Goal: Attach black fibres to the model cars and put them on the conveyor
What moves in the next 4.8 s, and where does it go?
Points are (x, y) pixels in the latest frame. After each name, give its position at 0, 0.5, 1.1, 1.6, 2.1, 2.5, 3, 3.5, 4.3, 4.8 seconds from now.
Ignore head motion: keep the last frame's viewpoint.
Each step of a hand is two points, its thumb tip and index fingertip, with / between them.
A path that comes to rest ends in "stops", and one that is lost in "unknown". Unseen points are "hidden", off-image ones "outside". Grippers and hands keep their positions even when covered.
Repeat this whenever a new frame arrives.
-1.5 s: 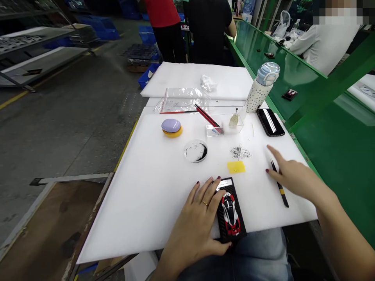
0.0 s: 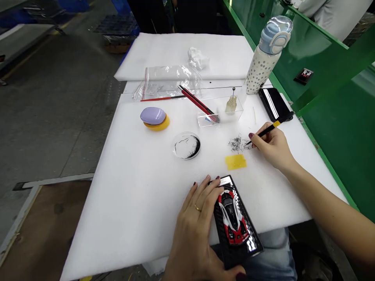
red and white model car on black base: (233, 219) (234, 219) (234, 219) (234, 218) (234, 219) (234, 219) (234, 219) (234, 217) (236, 211) (236, 212)
black tweezers with yellow band: (270, 128) (268, 129) (272, 129) (266, 129) (267, 129) (270, 129) (272, 164) (280, 164) (281, 205) (280, 205)
left hand: (248, 278)/(224, 189) (247, 275)/(224, 189) outside/(223, 191) (249, 280)/(223, 189) outside/(224, 190) outside/(224, 190) (250, 276)/(224, 190) (250, 278)/(224, 189) (227, 213)/(223, 185) (227, 211)/(223, 186)
right hand: (248, 135)/(256, 139) (248, 138)/(255, 141) (250, 134)/(257, 137) (246, 136)/(253, 139) (247, 136)/(254, 139) (246, 133)/(258, 138) (245, 166)/(256, 170) (254, 166)/(267, 171) (254, 203)/(266, 210) (254, 203)/(265, 208)

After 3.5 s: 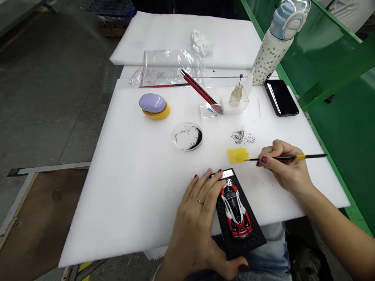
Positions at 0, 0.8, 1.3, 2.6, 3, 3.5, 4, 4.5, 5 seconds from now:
red and white model car on black base: (236, 210) (238, 205) (239, 205) (239, 206) (239, 206) (239, 206) (239, 206) (254, 203) (250, 204)
black tweezers with yellow band: (288, 158) (289, 200) (288, 199) (287, 198) (287, 199) (287, 200) (287, 200) (332, 209) (320, 210)
left hand: (250, 268)/(226, 182) (229, 205)/(225, 178) (229, 204)/(226, 179) (231, 203)/(225, 177) (231, 206)/(225, 178) (228, 203)/(226, 178) (228, 203)/(226, 177) (289, 250)/(236, 179) (282, 251)/(235, 179)
right hand: (259, 159)/(272, 166) (258, 197)/(270, 204) (258, 197)/(269, 202) (260, 196)/(270, 202) (259, 197)/(271, 203) (260, 198)/(270, 202) (258, 196)/(268, 203) (296, 198)/(303, 203) (274, 199)/(288, 209)

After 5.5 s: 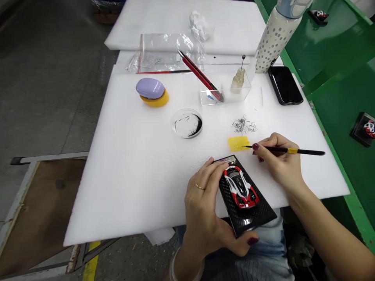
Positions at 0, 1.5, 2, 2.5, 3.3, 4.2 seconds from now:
red and white model car on black base: (242, 190) (241, 191) (242, 191) (242, 192) (240, 190) (260, 190)
black tweezers with yellow band: (284, 150) (284, 175) (285, 175) (285, 176) (287, 172) (313, 221)
left hand: (264, 237)/(228, 165) (233, 192)/(225, 163) (232, 192)/(226, 164) (232, 191)/(224, 164) (237, 199)/(226, 164) (292, 222)/(241, 169)
right hand: (249, 146)/(262, 151) (259, 175)/(273, 183) unknown

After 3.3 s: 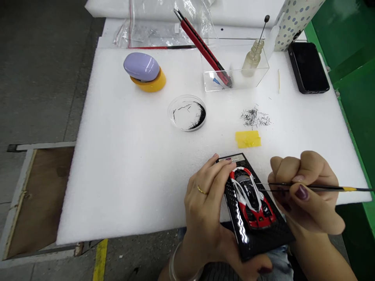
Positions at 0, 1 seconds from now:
red and white model car on black base: (253, 201) (275, 198)
black tweezers with yellow band: (322, 188) (344, 245)
left hand: (249, 212)/(234, 165) (313, 241)/(252, 172)
right hand: (293, 186)/(303, 189) (287, 206)/(298, 203)

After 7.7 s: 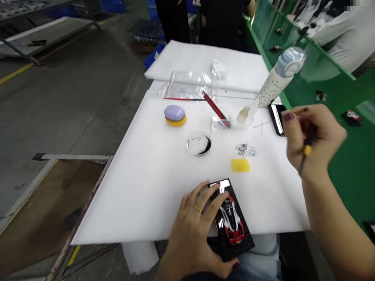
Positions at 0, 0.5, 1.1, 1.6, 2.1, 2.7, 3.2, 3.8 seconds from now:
black tweezers with yellow band: (307, 148) (274, 118) (277, 135) (268, 131) (267, 132) (276, 133) (272, 132) (267, 133)
glue needle with dark round head: (280, 119) (259, 103) (251, 105) stops
left hand: (232, 258)/(228, 194) (231, 254)/(227, 194) (244, 254)/(228, 187) (216, 208)/(226, 189) (223, 215)/(224, 189) (217, 209)/(224, 189) stops
right hand: (289, 116)/(285, 126) (263, 100)/(259, 103) (252, 134)/(253, 137) (248, 138)/(256, 140) (247, 140)/(256, 139) (251, 140)/(262, 140) (251, 135)/(260, 139) (249, 138)/(259, 137)

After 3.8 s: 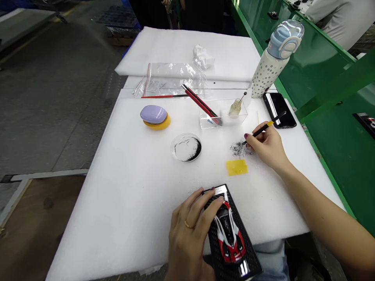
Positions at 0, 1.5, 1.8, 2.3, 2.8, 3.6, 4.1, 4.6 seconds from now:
black tweezers with yellow band: (264, 128) (277, 171) (296, 187) (280, 218) (275, 214) (269, 213) stops
left hand: (213, 225)/(220, 200) outside/(220, 200) (216, 225)/(220, 197) (219, 217)/(221, 195) (220, 219)/(221, 194) (217, 215)/(221, 195) stops
right hand: (243, 135)/(255, 133) (250, 172)/(264, 176) (269, 183)/(282, 188) (257, 217)/(268, 220) (254, 214)/(264, 219) (248, 214)/(263, 218) stops

